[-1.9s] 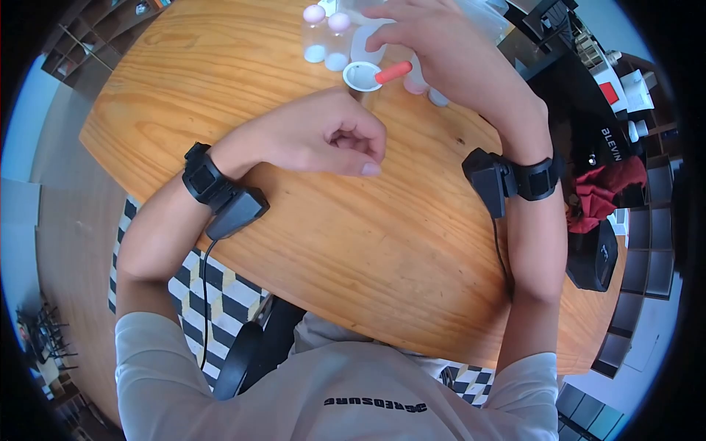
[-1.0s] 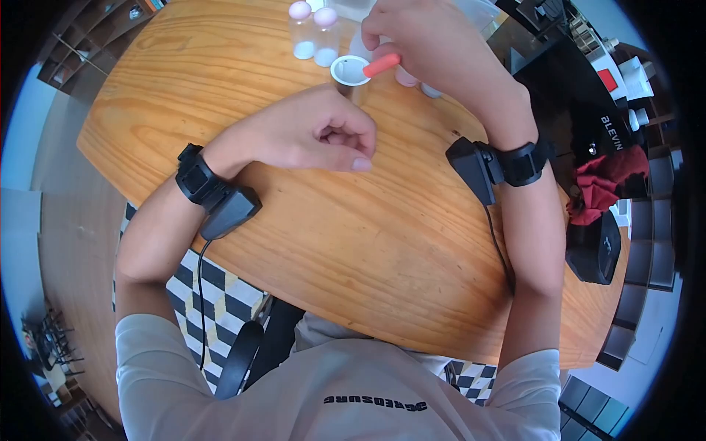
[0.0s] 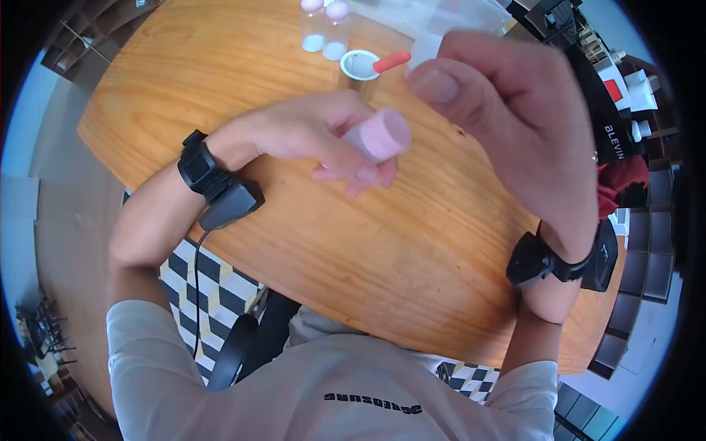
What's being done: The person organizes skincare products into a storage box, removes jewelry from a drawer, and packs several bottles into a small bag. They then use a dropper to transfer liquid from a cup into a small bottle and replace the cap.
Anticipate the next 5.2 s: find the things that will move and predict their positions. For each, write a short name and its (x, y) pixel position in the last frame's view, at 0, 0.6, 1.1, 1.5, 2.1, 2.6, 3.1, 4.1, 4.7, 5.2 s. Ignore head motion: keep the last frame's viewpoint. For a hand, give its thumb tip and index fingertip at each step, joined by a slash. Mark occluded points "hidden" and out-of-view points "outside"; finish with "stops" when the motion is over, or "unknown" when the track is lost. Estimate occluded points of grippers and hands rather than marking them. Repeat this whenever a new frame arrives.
frosted squeeze tube bottle: (357, 143) (371, 150) (351, 157) (343, 133) (345, 129) (330, 114) (315, 107) (305, 86) (315, 97) (311, 85)
pink cylindrical flip cap: (386, 132) (405, 136) (385, 158) (380, 126) (397, 122) (409, 100) (392, 109) stops
dropper with red bulb: (381, 66) (381, 66) (381, 66) (381, 66) (381, 66) (381, 66) (381, 66) (380, 67) (393, 70) (409, 70)
left hand: (375, 177)/(381, 177) (385, 187)/(377, 173) (358, 194)/(360, 185) (360, 163)/(360, 162) (361, 155)/(361, 158) (328, 153)/(360, 131) (304, 148)/(330, 127) (301, 126)/(324, 102) (317, 135)/(328, 117) (321, 111)/(322, 103)
right hand: (397, 119)/(425, 114) (367, 129)/(406, 150) (367, 177)/(389, 145) (382, 143)/(381, 95) (393, 134)/(385, 98) (404, 106)/(417, 95) (389, 83)/(406, 65) (380, 70)/(381, 55) (397, 73)/(397, 64) (423, 75)/(421, 62)

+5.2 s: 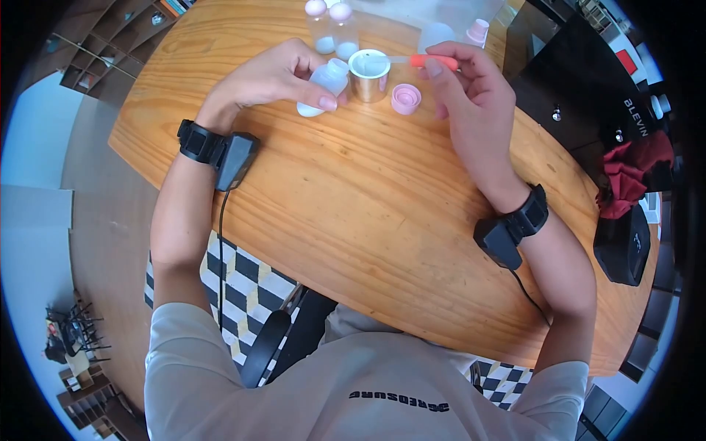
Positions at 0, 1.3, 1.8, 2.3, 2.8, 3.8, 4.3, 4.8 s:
frosted squeeze tube bottle: (324, 85) (330, 94) (331, 94) (331, 95) (342, 122) (331, 140) (334, 130) (335, 133)
pink cylindrical flip cap: (406, 98) (406, 98) (406, 98) (406, 98) (418, 104) (366, 131) (371, 123) (372, 128)
dropper with red bulb: (416, 61) (402, 71) (423, 50) (387, 60) stops
left hand: (335, 109)/(338, 101) (340, 124)/(336, 113) (340, 124)/(336, 114) (339, 126)/(339, 113) (340, 164)/(356, 140) (352, 165)/(337, 154) (355, 158)/(338, 156) (354, 166)/(335, 160)
right hand: (429, 63)/(426, 52) (421, 73)/(416, 56) (442, 57)/(439, 39) (400, 83)/(418, 51) (407, 102)/(414, 98) (375, 148)/(362, 123) (367, 153)/(372, 68) (376, 155)/(380, 113)

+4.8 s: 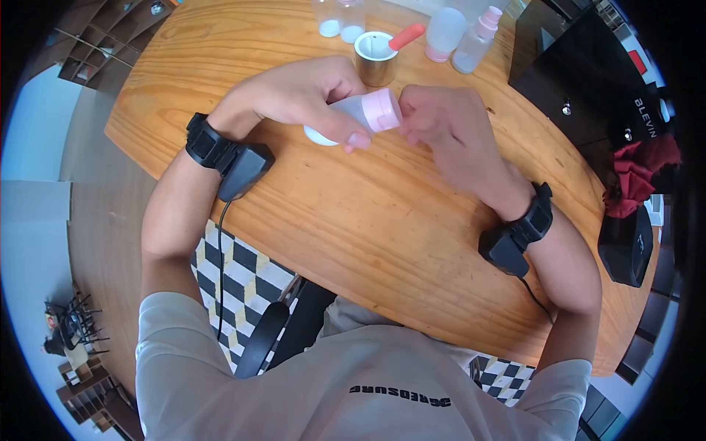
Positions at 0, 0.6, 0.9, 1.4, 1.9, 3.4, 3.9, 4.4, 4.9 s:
frosted squeeze tube bottle: (341, 116) (365, 116) (370, 110) (366, 82) (423, 85) (405, 22) (404, 8) (408, 9) (412, 11)
pink cylindrical flip cap: (382, 110) (399, 108) (400, 98) (419, 107) (385, 119) (405, 44) hidden hidden hidden
small clear bottle: (352, 21) (352, 21) (352, 21) (352, 21) (352, 21) (347, 9) (339, 34) (367, 90) (325, 150)
round pink cap: outside outside outside outside outside outside outside (379, 20) (375, 74)
left hand: (361, 150)/(340, 145) (381, 152)/(355, 141) (382, 138)/(361, 130) (345, 137)/(380, 119) (359, 108)/(341, 121) (343, 12)/outside (328, 3)/outside (366, 108)/(378, 44) (310, 170)/(357, 151)
right hand: (384, 140)/(389, 97) (384, 125)/(409, 120) (382, 109)/(415, 118) (394, 119)/(407, 105) (402, 108)/(410, 56) outside outside outside/(417, 26) (326, 60)/(363, 91)

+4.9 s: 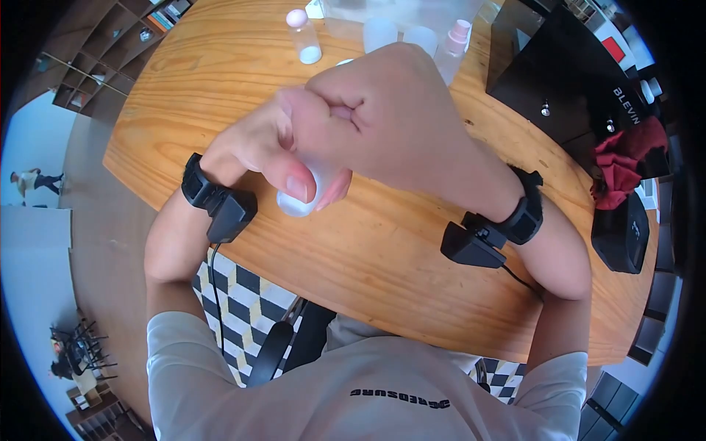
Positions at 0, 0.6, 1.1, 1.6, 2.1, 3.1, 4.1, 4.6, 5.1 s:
dropper with red bulb: (370, 68) (370, 68) (370, 68) (370, 68) (370, 68) (370, 68) (371, 68) (376, 68) (395, 57)
small clear bottle: (306, 185) (317, 212) (331, 149) (318, 137) (334, 150) (325, 138) (311, 116) (309, 111) (301, 104)
round pink cap: (342, 114) (356, 194) (358, 153) (360, 120) (370, 114) (392, 101) (379, 130) stops
left hand: (291, 207)/(336, 182) (305, 241)/(340, 230) (353, 169)/(324, 162) (332, 154)/(332, 160) (358, 162)/(336, 165) (311, 163)/(342, 158) (308, 146)/(329, 124) (305, 138)/(323, 120) (305, 114)/(314, 110)
right hand: (298, 104)/(336, 127) (354, 203)/(340, 183) (359, 137)/(374, 130) (364, 128)/(369, 119) (358, 122)/(385, 136) (368, 123)/(375, 94) (376, 67)/(388, 58) (380, 67)/(379, 55) (420, 49)/(415, 47)

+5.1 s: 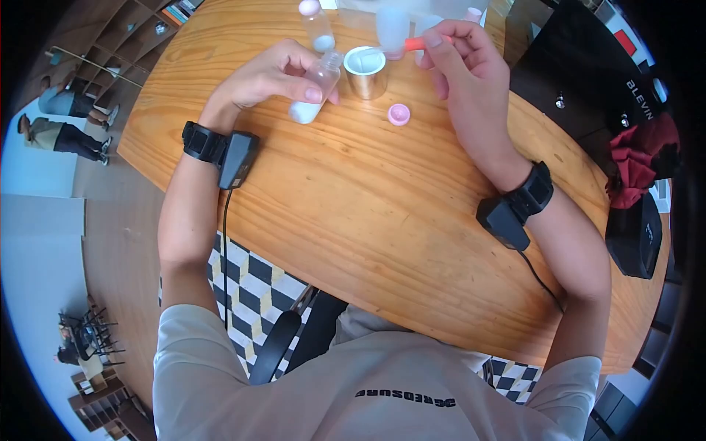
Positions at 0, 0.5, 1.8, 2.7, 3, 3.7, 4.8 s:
dropper with red bulb: (408, 44) (412, 46) (412, 41) (381, 57) (395, 48) (403, 42) (377, 58)
small clear bottle: (314, 88) (318, 90) (323, 95) (325, 97) (321, 94) (321, 93) (326, 101)
left hand: (319, 98)/(328, 96) (325, 100)/(328, 98) (332, 116)/(332, 107) (331, 118)/(332, 109) (328, 113)/(331, 106) (327, 107)/(329, 101) (329, 124)/(329, 115)
right hand: (432, 36)/(428, 34) (442, 39)/(436, 32) (451, 32)/(437, 27) (385, 53)/(382, 49) (411, 36)/(404, 35) (424, 29)/(417, 30) (374, 117)/(395, 95)

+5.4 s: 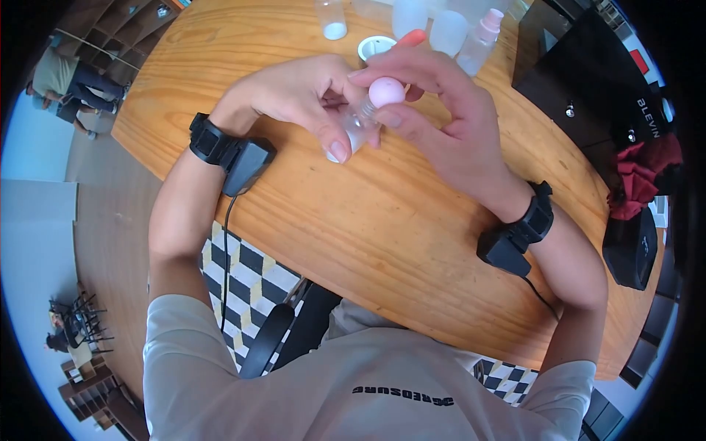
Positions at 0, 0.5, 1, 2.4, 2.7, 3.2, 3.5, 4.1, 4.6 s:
small clear bottle: (353, 128) (342, 127) (342, 125) (345, 127) (344, 126) (342, 128) (358, 115) (314, 5) outside
round pink cap: (386, 93) (377, 102) (382, 107) (390, 121) (393, 124) (388, 118) (406, 102) hidden hidden
left hand: (344, 161)/(372, 137) (336, 155)/(362, 135) (349, 141)/(361, 142) (361, 156)/(337, 145) (358, 161)/(342, 141) (360, 156)/(331, 142) (376, 150)/(342, 127) outside outside
right hand: (381, 111)/(378, 68) (378, 120)/(369, 87) (383, 118)/(376, 97) (370, 140)/(396, 127) (370, 146)/(398, 125) (367, 138)/(394, 116) (378, 106)/(407, 119) (397, 73)/(415, 126) (395, 67)/(400, 122)

